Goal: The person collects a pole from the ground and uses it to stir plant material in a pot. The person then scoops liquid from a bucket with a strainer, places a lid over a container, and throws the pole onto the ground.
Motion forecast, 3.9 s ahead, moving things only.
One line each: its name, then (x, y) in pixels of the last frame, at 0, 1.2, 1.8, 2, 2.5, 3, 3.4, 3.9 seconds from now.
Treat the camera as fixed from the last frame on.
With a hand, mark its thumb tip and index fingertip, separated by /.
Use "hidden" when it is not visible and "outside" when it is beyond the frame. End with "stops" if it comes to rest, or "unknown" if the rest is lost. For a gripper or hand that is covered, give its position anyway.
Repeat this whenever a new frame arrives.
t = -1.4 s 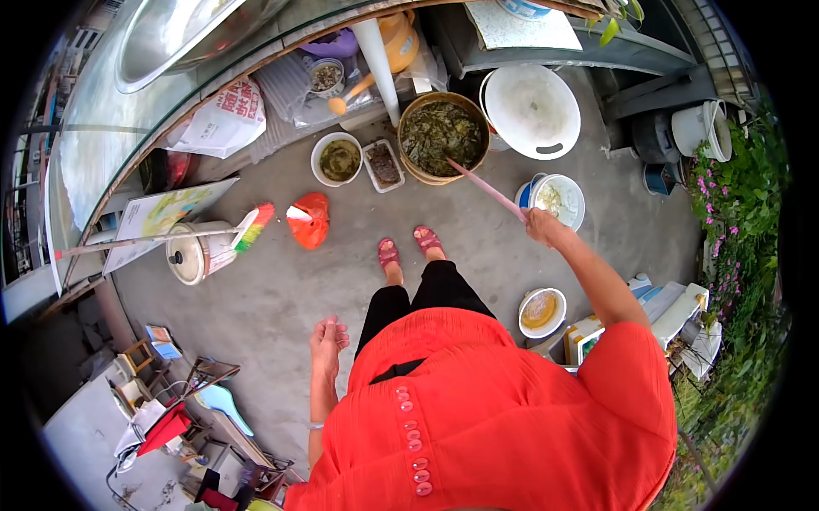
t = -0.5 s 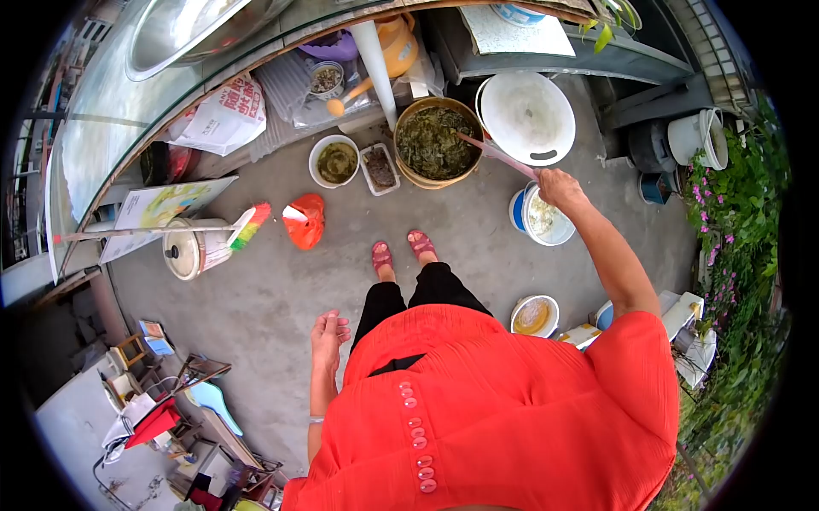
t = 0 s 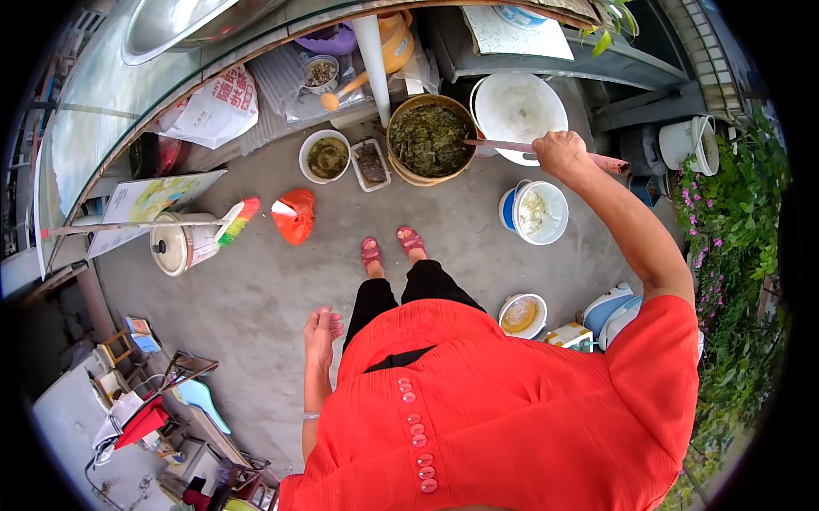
long pink pole: (537, 149) (512, 141) (508, 162) (508, 164) (541, 141) (524, 133) (535, 143) (514, 133)
left hand: (325, 309)/(331, 308) (313, 301)/(320, 300) (317, 314)/(322, 313) (322, 311)/(328, 310) (327, 300)/(332, 299) (323, 307)/(329, 306) (330, 292)/(335, 292) (332, 298)/(337, 297)
right hand: (547, 155)/(546, 154) (521, 142)/(518, 140) (526, 169)/(521, 163) (516, 167)/(513, 166) (550, 136)/(554, 133) (531, 133)/(532, 134) (539, 147)/(539, 147) (522, 138)/(518, 134)

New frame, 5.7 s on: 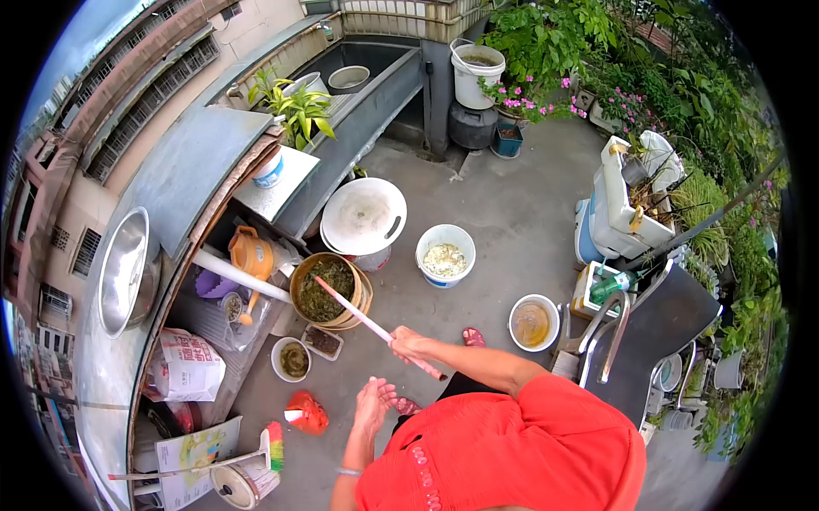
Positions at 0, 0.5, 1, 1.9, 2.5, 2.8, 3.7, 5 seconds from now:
long pink pole: (380, 332) (401, 291) (377, 277) (396, 159) (391, 196) (389, 186) (358, 265) (339, 294)
gray round scoop bowl: hidden hidden hidden (477, 74) (471, 69) (486, 65) (373, 209) (313, 254)
left hand: (369, 378)/(383, 381) (401, 302)/(410, 300) (374, 281)/(385, 278) (403, 157)/(408, 161) (396, 196)/(400, 198) (400, 187)/(404, 189) (374, 275)/(380, 274) (357, 301)/(363, 299)
right hand: (390, 343)/(393, 349) (426, 291)/(420, 281) (575, 242)/(577, 244) (487, 68)/(490, 68) (479, 63)/(482, 65) (497, 62)/(499, 66) (392, 196)/(396, 197) (314, 242)/(316, 239)

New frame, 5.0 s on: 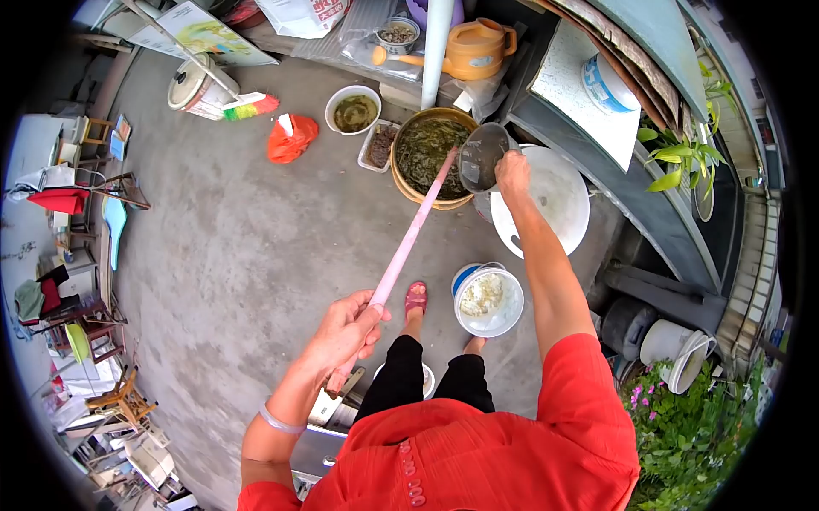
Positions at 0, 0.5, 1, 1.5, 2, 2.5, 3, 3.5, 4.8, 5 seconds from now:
long pink pole: (398, 263) (377, 270) (394, 279) (425, 304) (543, 355) (568, 347) (480, 348) (361, 356) (330, 356) (330, 357)
gray round scoop bowl: (485, 157) (482, 140) (461, 136) (561, 232) (692, 394) (686, 388) hidden hidden hidden hidden
round white lid with handle slot: (544, 202) (544, 202) (544, 202) (544, 202) (544, 202) (544, 202) (544, 202) (542, 206) (435, 172) (433, 166)
left hand: (381, 308)/(389, 310) (359, 315)/(369, 319) (390, 299)/(397, 308) (409, 340)/(411, 343) (524, 409)/(518, 400) (562, 392)/(548, 383) (483, 385)/(484, 385) (361, 377)/(365, 377) (337, 383)/(343, 384) (337, 384)/(342, 384)
right hand: (503, 159)/(509, 161) (500, 139)/(501, 139) (479, 144)/(482, 134) (585, 249)/(585, 251) (681, 403)/(673, 405) (681, 397)/(676, 396) (600, 295)/(594, 296) (555, 256)/(551, 257) (467, 221)/(467, 210) (460, 213)/(460, 203)

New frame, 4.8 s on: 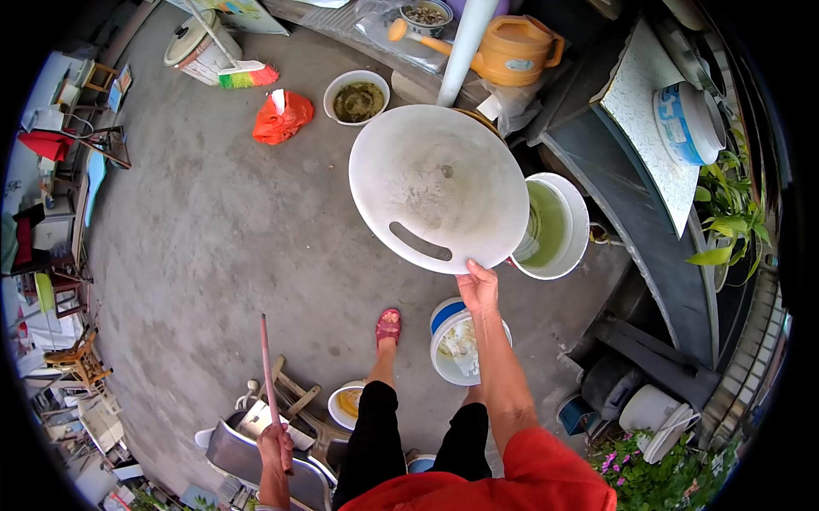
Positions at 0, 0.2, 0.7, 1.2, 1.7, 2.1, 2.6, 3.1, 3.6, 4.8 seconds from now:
long pink pole: (271, 392) (271, 392) (278, 393) (294, 387) (333, 388) (339, 391) (326, 398) (306, 427) (287, 415) (201, 380)
round white lid with handle slot: (439, 188) (437, 179) (448, 169) (447, 170) (439, 169) stops
white and blue bucket with scraps: (466, 341) (466, 341) (466, 341) (466, 341) (469, 343) (469, 342) (471, 343) (475, 348) (481, 350) (451, 178)
left hand: (275, 425)/(282, 427) (276, 425)/(281, 426) (280, 424)/(284, 426) (294, 415)/(298, 416) (331, 416)/(337, 419) (339, 421)/(345, 424) (326, 426)/(331, 428) (309, 458)/(314, 458) (283, 435)/(288, 436) (211, 413)/(219, 414)
right hand: (469, 262)/(472, 246) (461, 249)/(464, 234) (482, 227)/(481, 231) (474, 240)/(470, 257) (503, 313)/(504, 312) (467, 305)/(471, 308) (495, 344)/(498, 337) (475, 367)/(479, 363) (482, 368)/(482, 364) (561, 199)/(582, 226)

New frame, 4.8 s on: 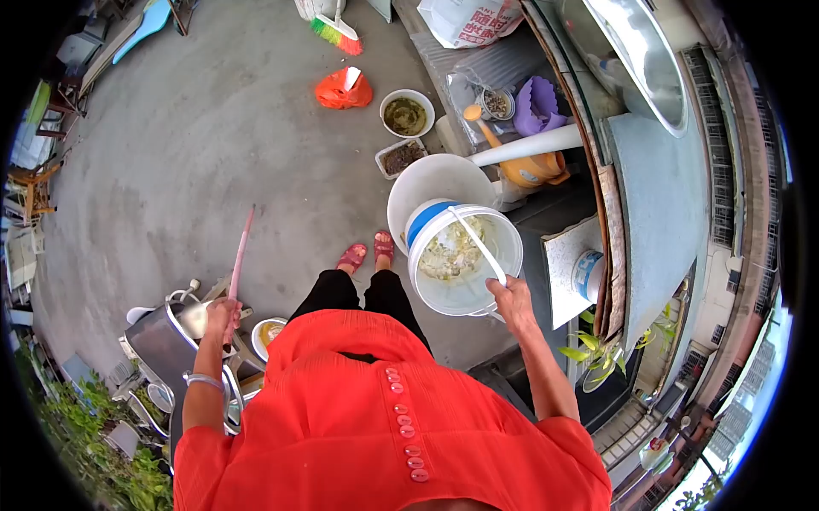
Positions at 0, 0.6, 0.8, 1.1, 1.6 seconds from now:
long pink pole: (235, 275) (232, 299) (228, 291) (197, 276) (126, 265)
white and blue bucket with scraps: (461, 255) (456, 203) (451, 198) (437, 210) (366, 197)
left hand: (233, 302)/(237, 304) (240, 331)/(246, 332) (234, 319)/(240, 320) (200, 301)/(207, 302) (129, 275)/(133, 276)
right hand: (491, 283)/(493, 294) (491, 214)/(498, 223) (490, 212)/(497, 220) (519, 202)/(534, 187) (281, 196)/(290, 191)

